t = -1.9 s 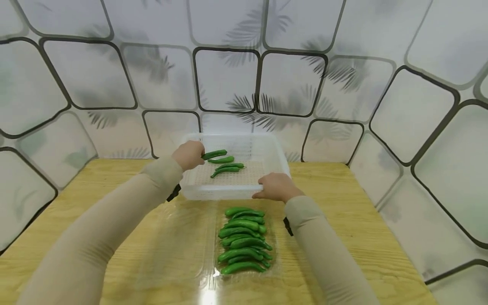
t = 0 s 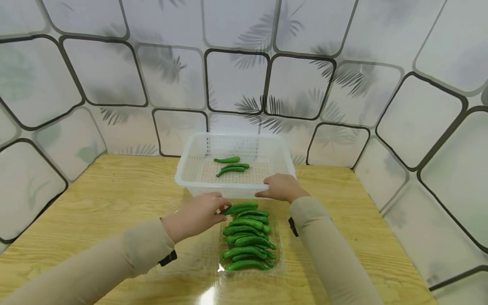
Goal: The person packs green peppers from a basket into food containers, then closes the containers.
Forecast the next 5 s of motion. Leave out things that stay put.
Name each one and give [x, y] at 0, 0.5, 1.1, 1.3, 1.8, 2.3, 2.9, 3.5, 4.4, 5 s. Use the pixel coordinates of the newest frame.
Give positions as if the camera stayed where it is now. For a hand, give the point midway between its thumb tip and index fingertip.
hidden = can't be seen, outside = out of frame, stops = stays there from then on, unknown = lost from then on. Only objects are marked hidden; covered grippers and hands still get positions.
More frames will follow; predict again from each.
dark green pepper: [239, 208] [247, 240] [250, 250] [251, 250] [251, 249] [246, 250] stops
left hand: [229, 215] [237, 247] [236, 260] [238, 261] [240, 261] [240, 239] [232, 160] [221, 134] [227, 158] [227, 165]

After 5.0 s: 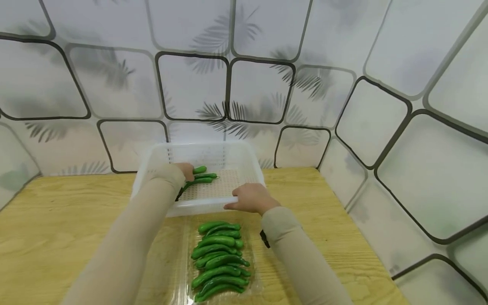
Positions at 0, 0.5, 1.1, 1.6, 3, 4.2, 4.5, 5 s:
light green pepper: [199, 170] [197, 168] [195, 169] hidden [202, 175] [195, 200] [199, 212] [216, 251]

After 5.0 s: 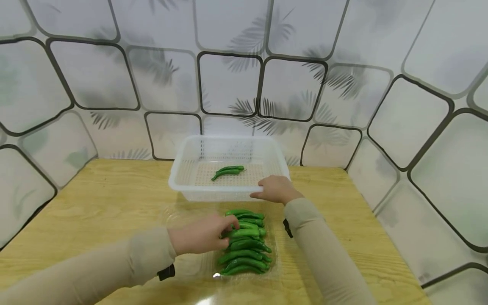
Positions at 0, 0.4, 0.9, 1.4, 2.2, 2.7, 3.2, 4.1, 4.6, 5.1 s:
light green pepper: [244, 232] [248, 253] [248, 264] [247, 268] stops
left hand: [234, 235] [239, 255] [239, 264] [240, 267] [239, 252] [234, 199] [234, 166] [225, 137] [229, 145] [226, 170]

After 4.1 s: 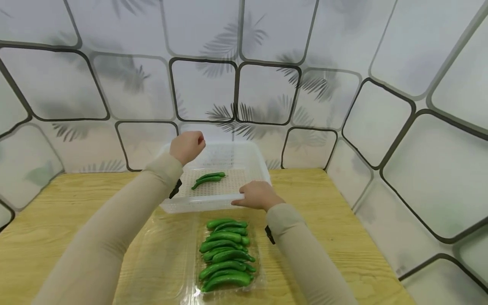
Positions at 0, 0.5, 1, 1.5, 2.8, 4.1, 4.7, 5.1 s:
pair of thin green peppers: [209, 178] [209, 178] [209, 178] [209, 178] [206, 178] [208, 172] [207, 166] [203, 168]
left hand: [203, 144] [208, 151] [206, 177] [200, 184] [192, 189] [191, 178] [185, 172] [179, 177]

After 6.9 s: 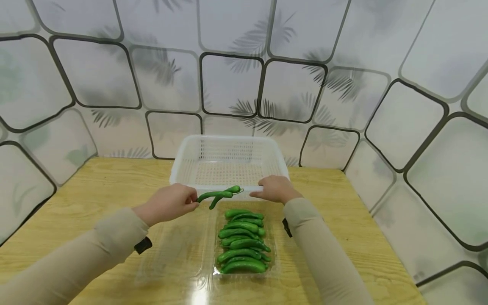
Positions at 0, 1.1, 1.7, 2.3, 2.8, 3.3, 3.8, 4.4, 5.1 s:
pair of thin green peppers: [220, 195] [242, 214] [245, 214] [245, 213] [242, 218] stops
left hand: [196, 206] [215, 218] [221, 222] [222, 226] [222, 225] [191, 219] [159, 229] [150, 232] [144, 231]
right hand: [256, 195] [256, 195] [256, 195] [257, 196] [254, 195] [256, 196] [261, 185] [272, 223] [272, 227]

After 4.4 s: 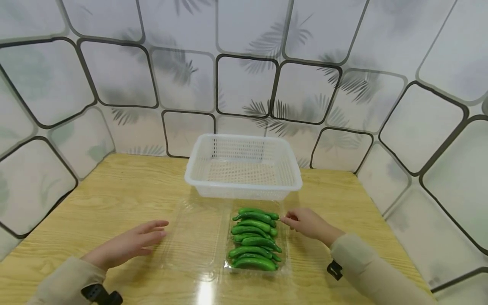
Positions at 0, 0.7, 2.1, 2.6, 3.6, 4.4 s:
clear plastic clamshell container: [226, 239] [227, 241] [239, 242] [245, 237] [250, 238] [250, 239]
left hand: [167, 226] [161, 225] [202, 230] [217, 234] [225, 243] [226, 248]

